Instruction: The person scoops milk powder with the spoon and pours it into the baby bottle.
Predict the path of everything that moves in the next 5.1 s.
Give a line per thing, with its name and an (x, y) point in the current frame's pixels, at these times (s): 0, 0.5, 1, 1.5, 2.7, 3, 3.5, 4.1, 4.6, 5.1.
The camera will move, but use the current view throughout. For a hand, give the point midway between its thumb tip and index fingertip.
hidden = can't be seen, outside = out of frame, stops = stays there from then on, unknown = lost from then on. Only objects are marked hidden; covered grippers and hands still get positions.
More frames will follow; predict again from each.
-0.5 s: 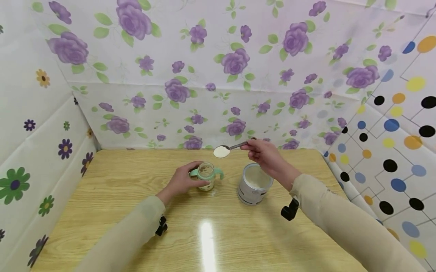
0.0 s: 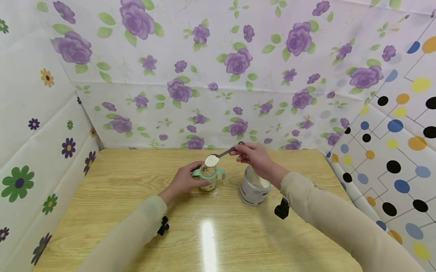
small dark brown spoon: (222, 155) (218, 161) (217, 166) (218, 170) (251, 151) (267, 156) (269, 173) stops
left hand: (208, 172) (208, 172) (208, 172) (208, 172) (208, 172) (208, 172) (208, 172) (214, 162) (242, 166) (252, 174)
right hand: (231, 147) (225, 154) (219, 165) (220, 170) (262, 150) (278, 155) (278, 169) stops

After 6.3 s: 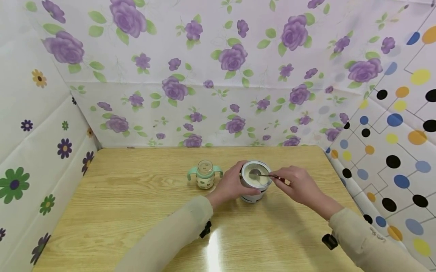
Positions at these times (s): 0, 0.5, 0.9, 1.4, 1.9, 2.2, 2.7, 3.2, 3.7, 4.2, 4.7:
right hand: (267, 177) (268, 179) (270, 175) (273, 173) (278, 172) (277, 176) (278, 175) (280, 173) (278, 170) stops

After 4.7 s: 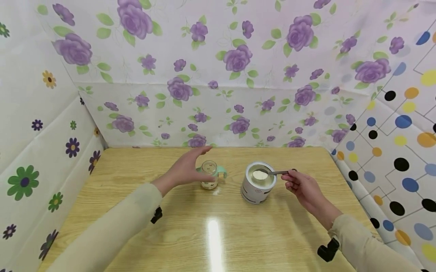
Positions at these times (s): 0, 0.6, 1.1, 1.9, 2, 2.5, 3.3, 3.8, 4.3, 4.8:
small dark brown spoon: (272, 173) (273, 167) (261, 150) (225, 151) (223, 153) (219, 156) (215, 159) (215, 161) (214, 168) (215, 167)
left hand: (212, 162) (210, 168) stops
right hand: (282, 171) (285, 164) (273, 147) (234, 145) (232, 146) (227, 148) (218, 153) (216, 155) (215, 168) (217, 166)

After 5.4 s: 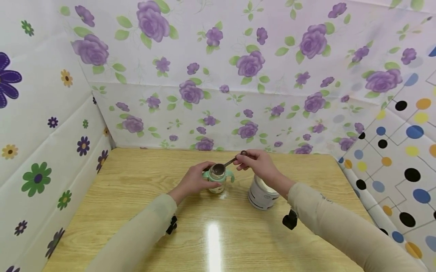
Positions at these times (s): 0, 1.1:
small dark brown spoon: (228, 163) (272, 162)
right hand: (233, 157) (282, 157)

